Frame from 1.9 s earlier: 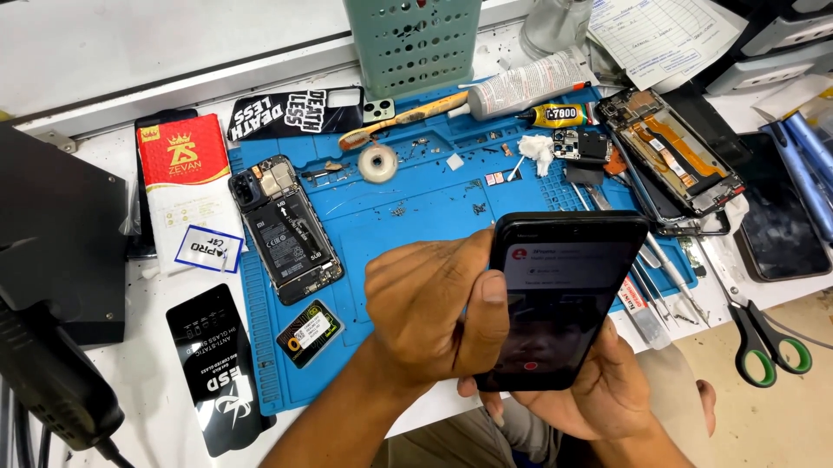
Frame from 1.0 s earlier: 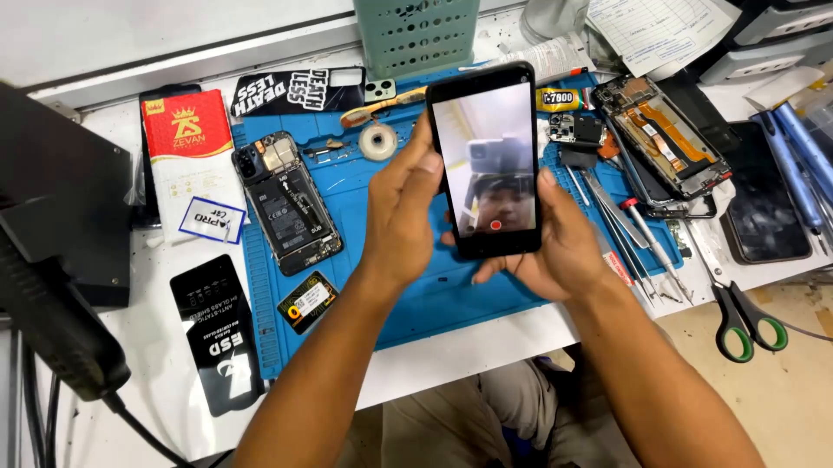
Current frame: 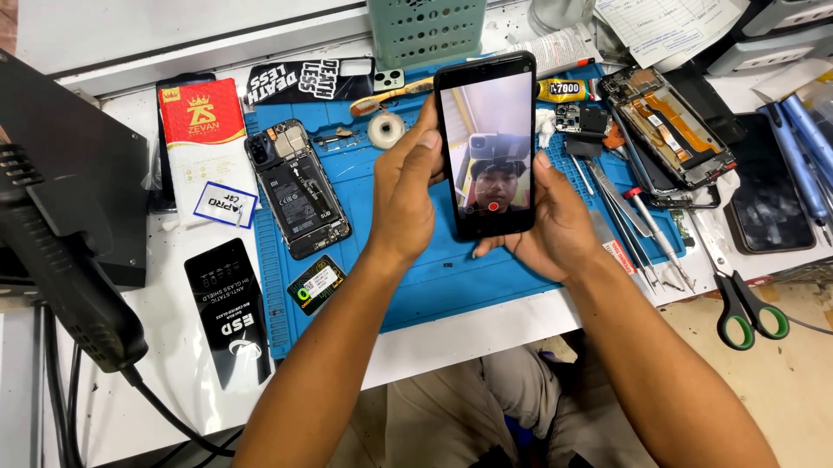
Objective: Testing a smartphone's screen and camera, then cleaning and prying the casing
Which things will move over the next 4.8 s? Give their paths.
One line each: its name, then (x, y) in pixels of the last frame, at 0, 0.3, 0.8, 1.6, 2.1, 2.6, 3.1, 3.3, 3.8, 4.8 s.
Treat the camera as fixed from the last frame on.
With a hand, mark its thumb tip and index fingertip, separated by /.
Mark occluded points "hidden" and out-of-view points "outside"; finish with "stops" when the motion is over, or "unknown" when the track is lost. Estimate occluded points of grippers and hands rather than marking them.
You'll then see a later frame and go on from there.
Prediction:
black smartphone with no back cover: (487, 146) (487, 146) (488, 146) (489, 146) (490, 147) (489, 147) (506, 141) (512, 140) (527, 143) (535, 149)
left hand: (433, 138)/(439, 87) (434, 137)/(438, 87) (438, 136)/(442, 82) (449, 139)/(446, 84) (456, 144)/(448, 86) (464, 145)/(451, 87) (507, 211)/(465, 106) (517, 235)/(472, 98) (512, 239)/(482, 95) (512, 240)/(488, 101)
right hand: (540, 161)/(480, 173) (539, 161)/(480, 171) (541, 160)/(481, 170) (542, 161)/(481, 170) (541, 161)/(483, 168) (539, 159)/(481, 170) (553, 151)/(492, 166) (566, 148)/(498, 157) (596, 151)/(495, 150) (595, 152)/(499, 147)

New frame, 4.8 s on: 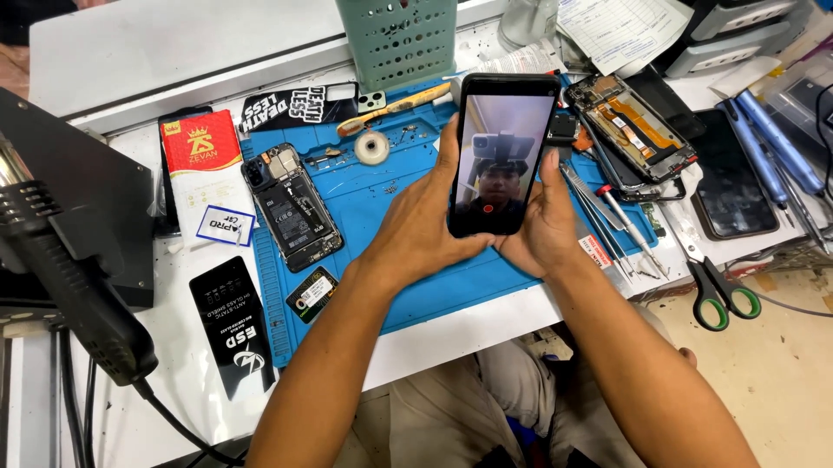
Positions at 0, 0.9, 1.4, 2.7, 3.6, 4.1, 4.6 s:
black smartphone with no back cover: (500, 153) (499, 159) (498, 158) (498, 157) (489, 163) (481, 165) (477, 164)
left hand: (487, 238)/(453, 114) (481, 247)/(448, 120) (486, 241)/(445, 120) (487, 244)/(447, 120) (516, 248)/(447, 120) (527, 226)/(444, 142) (523, 223)/(440, 135)
right hand: (552, 153)/(469, 154) (544, 161)/(471, 157) (541, 157)/(468, 167) (541, 157)/(475, 155) (534, 153)/(469, 169) (519, 172)/(469, 162) (532, 166)/(480, 184)

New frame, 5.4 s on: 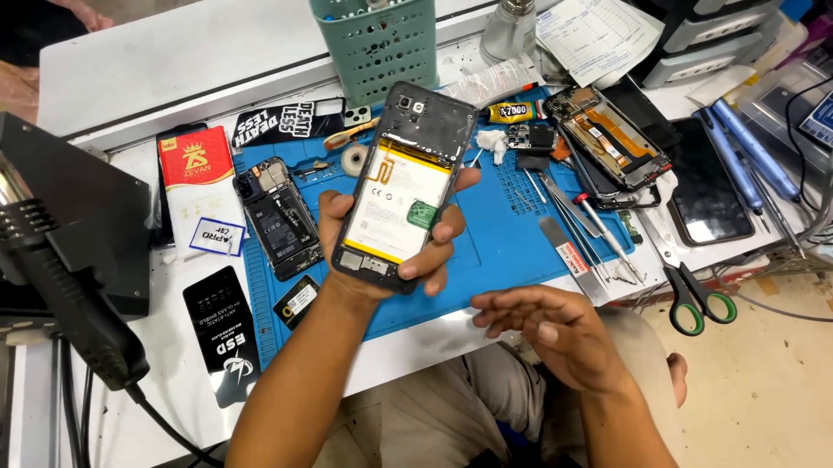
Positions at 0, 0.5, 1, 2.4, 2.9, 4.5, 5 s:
black smartphone with no back cover: (405, 186) (416, 196) (443, 193) (453, 192) (438, 178) (396, 166) (406, 173)
left hand: (350, 202)/(475, 178) (367, 198)/(483, 194) (407, 234)/(489, 183) (438, 229)/(483, 174) (464, 212)/(416, 152) (427, 196)/(369, 150) (437, 209)/(388, 154)
right hand: (538, 332)/(496, 302) (531, 336)/(491, 310) (554, 347)/(510, 318) (566, 356)/(527, 329) (767, 352)/(722, 308) unknown

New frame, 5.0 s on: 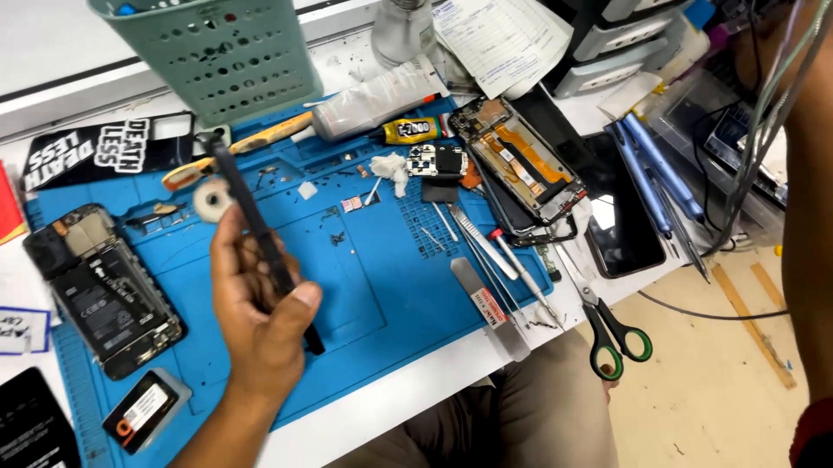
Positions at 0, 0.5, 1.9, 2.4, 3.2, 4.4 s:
black smartphone with no back cover: (264, 239) (308, 259) (356, 270) (367, 276) (380, 256) (257, 304)
left hand: (308, 287)/(240, 210) (342, 309)/(281, 217) (378, 345)/(317, 233) (384, 348)/(331, 237) (380, 325)/(309, 230) (194, 257)/(257, 280)

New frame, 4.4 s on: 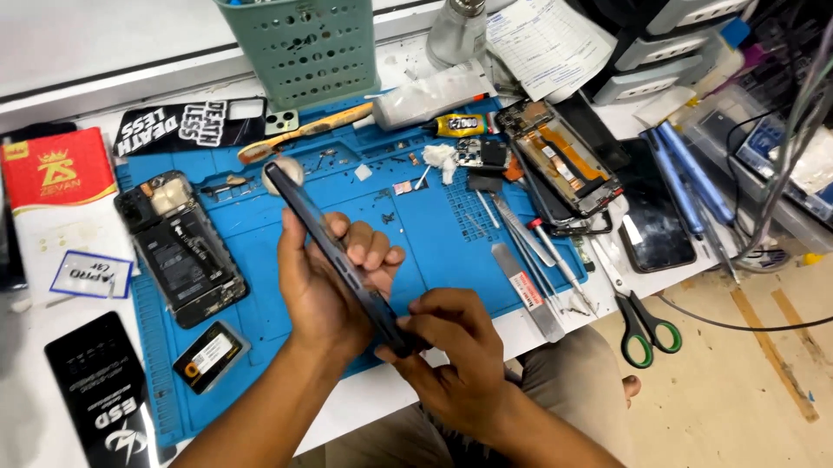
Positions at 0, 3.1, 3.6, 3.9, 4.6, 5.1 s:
black smartphone with no back cover: (338, 259) (342, 273) (339, 273) (361, 275) (428, 295) (435, 298)
left hand: (288, 212)/(339, 238) (320, 258)/(373, 241) (309, 261)/(382, 243) (340, 257)/(395, 242) (439, 309)/(442, 260) (443, 317)/(450, 262)

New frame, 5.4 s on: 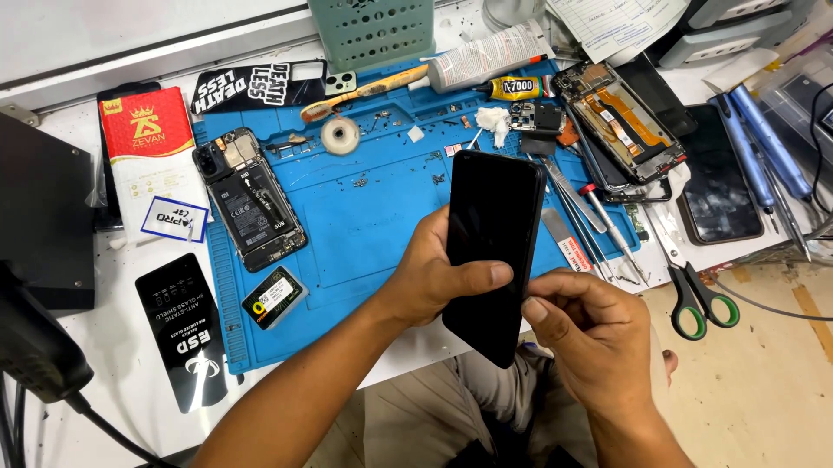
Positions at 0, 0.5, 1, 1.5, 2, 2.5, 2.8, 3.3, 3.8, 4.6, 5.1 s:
black smartphone with no back cover: (492, 255) (486, 246) (496, 251) (497, 256) (502, 264) (502, 231) (447, 195) (459, 205) stops
left hand: (505, 270)/(507, 225) (506, 263)/(500, 213) (517, 267)/(505, 216) (513, 270)/(509, 224) (484, 249)/(514, 250) (513, 248)/(505, 220) (465, 210)/(461, 183) (479, 222)/(467, 190) (483, 221)/(468, 191) (480, 215)/(468, 186) (480, 214)/(468, 188)
right hand: (528, 304)/(532, 292) (529, 297)/(534, 294) (541, 279)/(536, 282) (562, 270)/(554, 242) (578, 217)/(559, 200) (521, 158)/(519, 149) (511, 285)/(504, 255) (503, 293)/(503, 279) (509, 277)/(515, 252) (506, 286)/(507, 244) (508, 280)/(512, 242)

